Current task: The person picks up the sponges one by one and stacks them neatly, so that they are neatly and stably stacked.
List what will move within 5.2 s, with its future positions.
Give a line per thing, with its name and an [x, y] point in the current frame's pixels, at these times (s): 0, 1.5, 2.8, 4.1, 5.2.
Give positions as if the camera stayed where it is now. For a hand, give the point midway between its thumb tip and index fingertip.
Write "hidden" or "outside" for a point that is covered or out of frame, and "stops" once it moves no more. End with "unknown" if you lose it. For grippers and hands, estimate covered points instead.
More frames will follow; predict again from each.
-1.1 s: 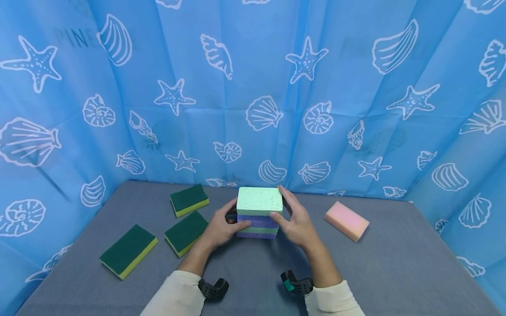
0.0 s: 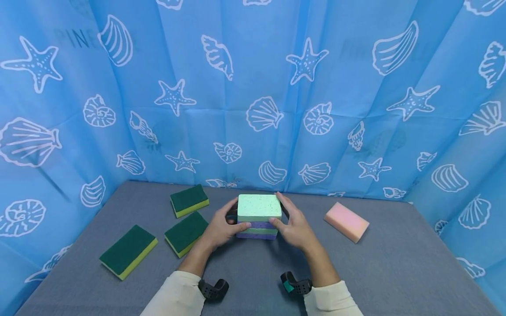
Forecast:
pink sponge: [346, 221] [346, 221] [346, 221] [346, 221] [351, 207]
right hand: [278, 205] [278, 206] [356, 187] [362, 221] [365, 212]

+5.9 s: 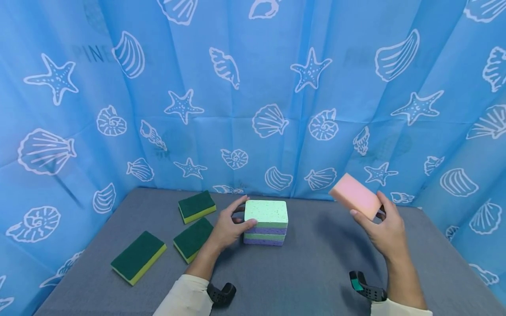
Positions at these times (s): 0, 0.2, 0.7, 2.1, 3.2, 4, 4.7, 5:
pink sponge: [356, 197] [354, 196] [341, 193] [288, 192] [270, 202] stops
right hand: [372, 201] [370, 200] [358, 197] [302, 193] [283, 201] [280, 204] [281, 203] [284, 201]

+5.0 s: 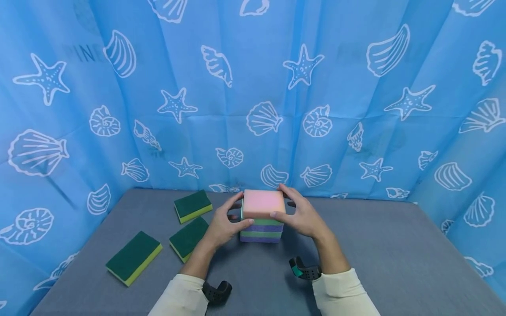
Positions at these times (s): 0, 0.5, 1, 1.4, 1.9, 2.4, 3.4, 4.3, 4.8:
pink sponge: [263, 203] [263, 204] [276, 213] stops
green and yellow scouring sponge: [190, 239] [190, 239] [190, 239] [190, 239] [190, 239] [198, 240] [200, 233] [213, 214] [233, 203]
left hand: [252, 206] [252, 205] [228, 205] [193, 216] [191, 224] [194, 232] [197, 231] [202, 212] [217, 200]

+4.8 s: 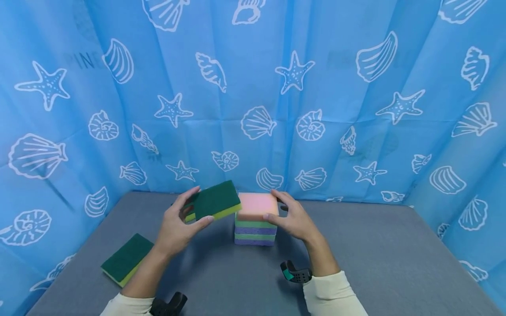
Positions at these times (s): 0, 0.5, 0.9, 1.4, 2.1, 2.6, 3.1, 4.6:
green and yellow scouring sponge: [216, 202] [234, 194] [244, 193] [253, 196] [259, 199] stops
left hand: [211, 202] [227, 192] [238, 189] [249, 190] [253, 192] [253, 194] [253, 194] [197, 187]
right hand: [272, 202] [272, 202] [272, 202] [270, 203] [270, 204] [270, 203] [278, 190] unknown

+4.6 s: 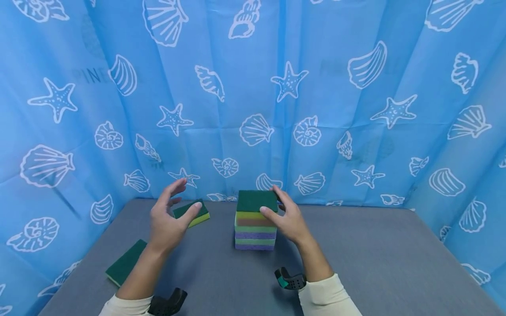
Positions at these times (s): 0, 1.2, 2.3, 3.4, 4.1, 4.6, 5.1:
green and yellow scouring sponge: [126, 264] [126, 264] [134, 265] [132, 254] [152, 246] [174, 231] [196, 216]
left hand: [197, 192] [122, 240] [133, 265] [125, 250] [145, 243] [169, 227] [189, 213]

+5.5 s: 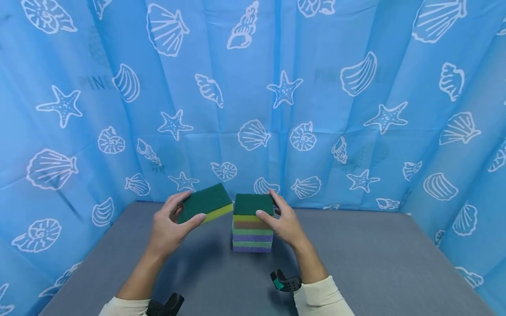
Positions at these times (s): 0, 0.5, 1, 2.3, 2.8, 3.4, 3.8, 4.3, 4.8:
green and yellow scouring sponge: [206, 205] [227, 194] [238, 193] [254, 196] stops
left hand: [203, 203] [221, 191] [232, 189] [249, 188] [249, 189] [249, 190] [249, 190] [250, 190] [234, 184]
right hand: [269, 199] [270, 200] [271, 200] [268, 200] [267, 200] [276, 194] [274, 188] stops

